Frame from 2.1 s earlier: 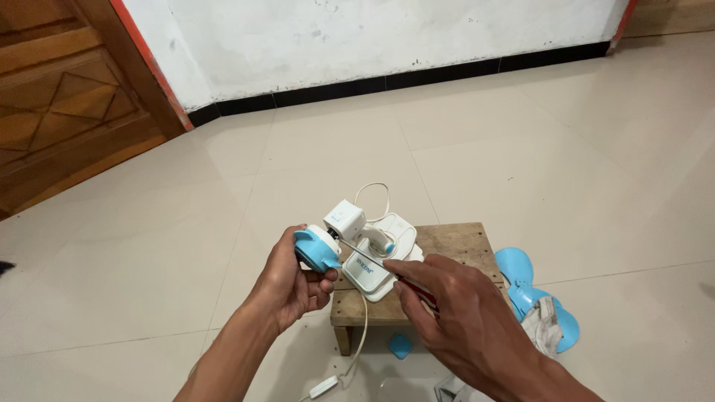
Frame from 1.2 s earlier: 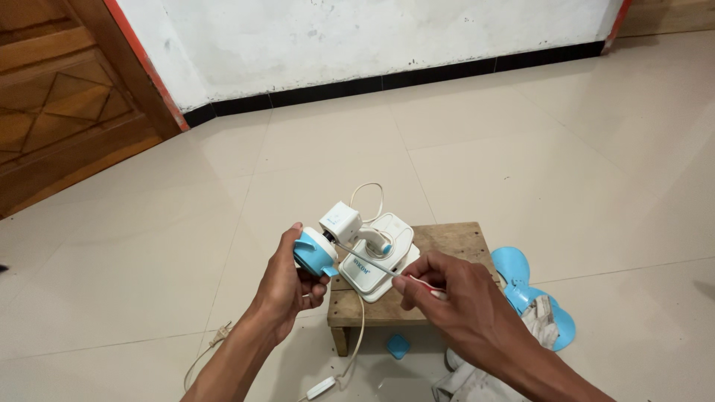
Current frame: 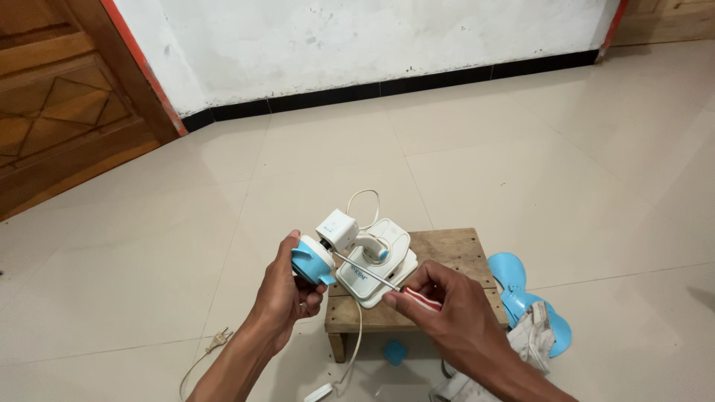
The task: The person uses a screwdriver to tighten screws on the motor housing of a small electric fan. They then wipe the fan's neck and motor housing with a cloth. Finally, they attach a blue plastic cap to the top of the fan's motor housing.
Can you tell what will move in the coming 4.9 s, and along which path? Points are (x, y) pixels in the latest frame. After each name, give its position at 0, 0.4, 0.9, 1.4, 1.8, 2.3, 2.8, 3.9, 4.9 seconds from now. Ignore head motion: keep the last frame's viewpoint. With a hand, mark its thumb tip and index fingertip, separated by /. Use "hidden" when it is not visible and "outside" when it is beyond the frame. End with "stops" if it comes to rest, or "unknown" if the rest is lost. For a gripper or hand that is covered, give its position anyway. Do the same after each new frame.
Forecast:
red-handled screwdriver: (389, 285) (385, 291) (381, 296) (379, 293) (381, 291) (384, 289) (378, 288) (364, 277) (388, 295)
left hand: (295, 234)/(321, 272) (295, 234)/(319, 272) (294, 234)/(318, 273) (296, 232)/(317, 271) (295, 232)/(314, 272) (294, 234)/(313, 273) (300, 225)/(316, 263) (319, 220)/(315, 236) (317, 232)/(323, 245)
right hand: (390, 296)/(412, 307) (388, 300)/(409, 318) (383, 305)/(405, 320) (383, 297)/(404, 320) (395, 287)/(400, 333) (391, 305)/(415, 306) (396, 290)/(374, 286) (388, 306)/(370, 276) (401, 313)/(393, 287)

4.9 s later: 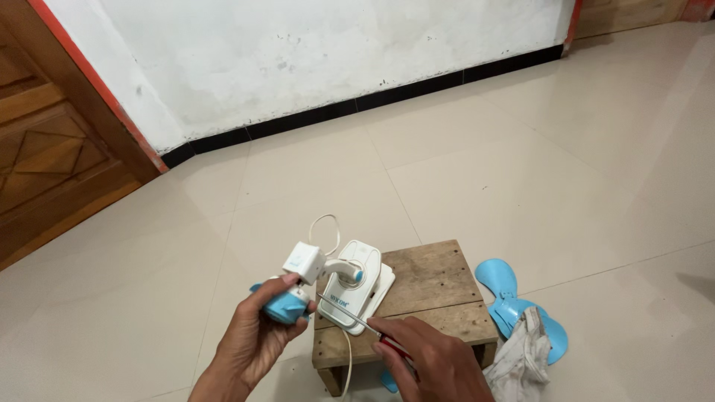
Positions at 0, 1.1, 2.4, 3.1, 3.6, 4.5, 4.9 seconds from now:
red-handled screwdriver: (369, 328) (366, 322) (373, 327) (360, 293) (363, 313) (355, 307) (357, 301)
left hand: (290, 270)/(300, 280) (283, 265)/(290, 272) (305, 316)/(298, 279) (311, 293)/(288, 272) (302, 287)/(289, 269) (303, 290)/(288, 269) (307, 291)/(290, 268)
right hand: (383, 346)/(374, 319) (381, 341)/(373, 313) (383, 344)/(382, 321) (367, 306)/(359, 289) (382, 339)/(363, 304) (374, 338)/(357, 301) (379, 323)/(374, 296)

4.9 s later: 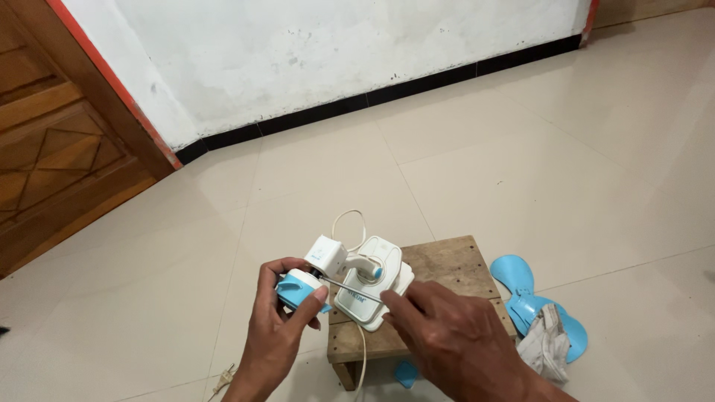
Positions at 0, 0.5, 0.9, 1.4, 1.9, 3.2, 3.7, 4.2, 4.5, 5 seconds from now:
red-handled screwdriver: (372, 298) (377, 298) (382, 303) (362, 298) (355, 304) (373, 316) (357, 309) (358, 312) (368, 313) (355, 305)
left hand: (321, 288)/(304, 266) (326, 288)/(309, 268) (323, 294)/(303, 261) (293, 269)/(301, 277) (288, 265)/(305, 287) (292, 262)/(301, 279) (291, 270)/(301, 287) (291, 272)/(300, 287) (290, 270)/(299, 286) (292, 265)/(301, 282)
right hand: (395, 321)/(389, 293) (392, 305)/(387, 318) (388, 317)/(392, 311) (389, 324)/(372, 294) (393, 331)/(366, 299) (377, 334)/(374, 308) (395, 338)/(367, 306) (376, 326)/(359, 312) (387, 308)/(368, 311) (405, 332)/(365, 301)

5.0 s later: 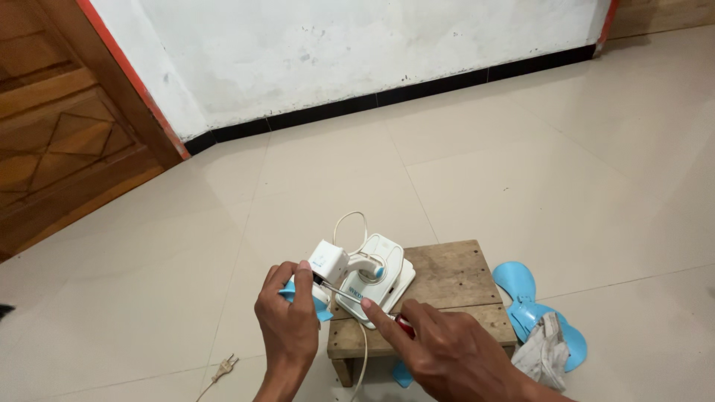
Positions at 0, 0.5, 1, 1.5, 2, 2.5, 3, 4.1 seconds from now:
red-handled screwdriver: (363, 305) (364, 309) (377, 317) (362, 308) (363, 309) (378, 318) (365, 306) (425, 317)
left hand: (303, 263)/(310, 279) (303, 267)/(308, 286) (308, 261)/(316, 283) (302, 264)/(309, 264) (304, 266)/(317, 268) stops
right hand: (412, 335)/(374, 302) (380, 320)/(360, 310) (378, 348)/(380, 314) (406, 336)/(370, 304) (382, 326)/(365, 309) (383, 331)/(374, 314) (410, 343)/(370, 303) (432, 340)/(422, 309)

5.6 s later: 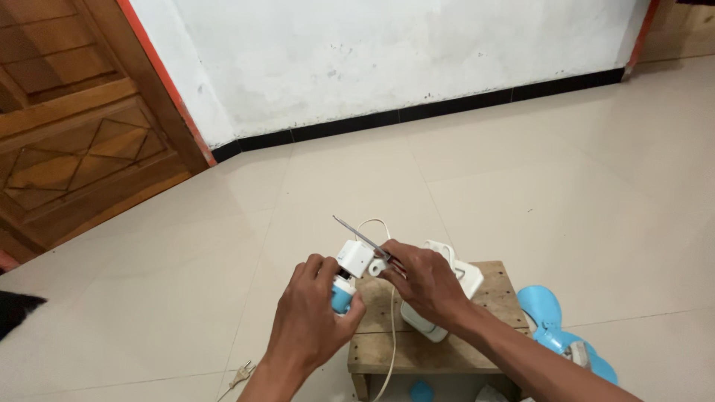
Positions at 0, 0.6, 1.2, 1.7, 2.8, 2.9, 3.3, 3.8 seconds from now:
small white and blue electric fan: (362, 264) (370, 271) (402, 280) (408, 294) stops
red-handled screwdriver: (378, 249) (411, 262) (454, 314) (463, 340) (458, 324) (457, 323) (462, 327) (474, 332)
left hand: (356, 297)/(338, 280) (364, 288)/(364, 298) (399, 309)/(393, 319) (417, 350)/(398, 322) (428, 344)/(396, 325) (430, 348)/(397, 329) (435, 350)/(397, 320) (435, 354)/(400, 313)
right hand: (382, 271)/(386, 258) (407, 284)/(404, 245) (487, 342)/(452, 306) (509, 372)/(474, 336) (519, 360)/(463, 323) (532, 359)/(465, 318) (497, 350)/(462, 328) (492, 339)/(482, 331)

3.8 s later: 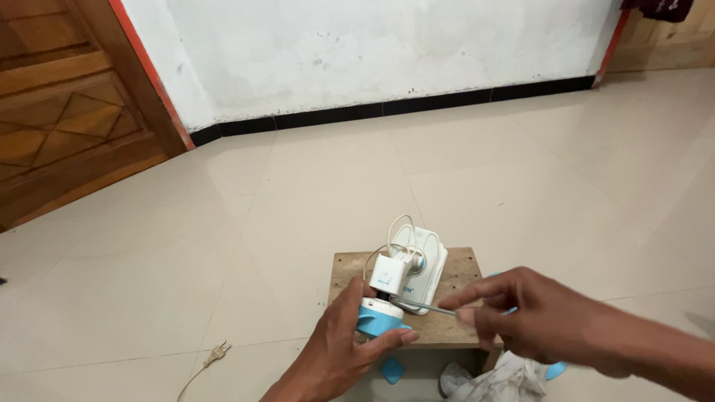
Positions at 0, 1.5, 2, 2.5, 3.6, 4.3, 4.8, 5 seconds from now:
red-handled screwdriver: (449, 313) (463, 322) (446, 313) (439, 319) (449, 324) (448, 324) (472, 332) (451, 321)
left hand: (412, 332)/(380, 296) (416, 340)/(383, 296) (415, 338)/(379, 305) (415, 344)/(378, 308) (416, 344)/(376, 314) (418, 345)/(378, 306) stops
right hand: (465, 318)/(456, 312) (469, 308)/(461, 323) (498, 340)/(457, 314) (492, 358)/(446, 311) (507, 349)/(459, 321) (478, 334)/(462, 329) (477, 352)/(457, 311) (512, 352)/(462, 317)

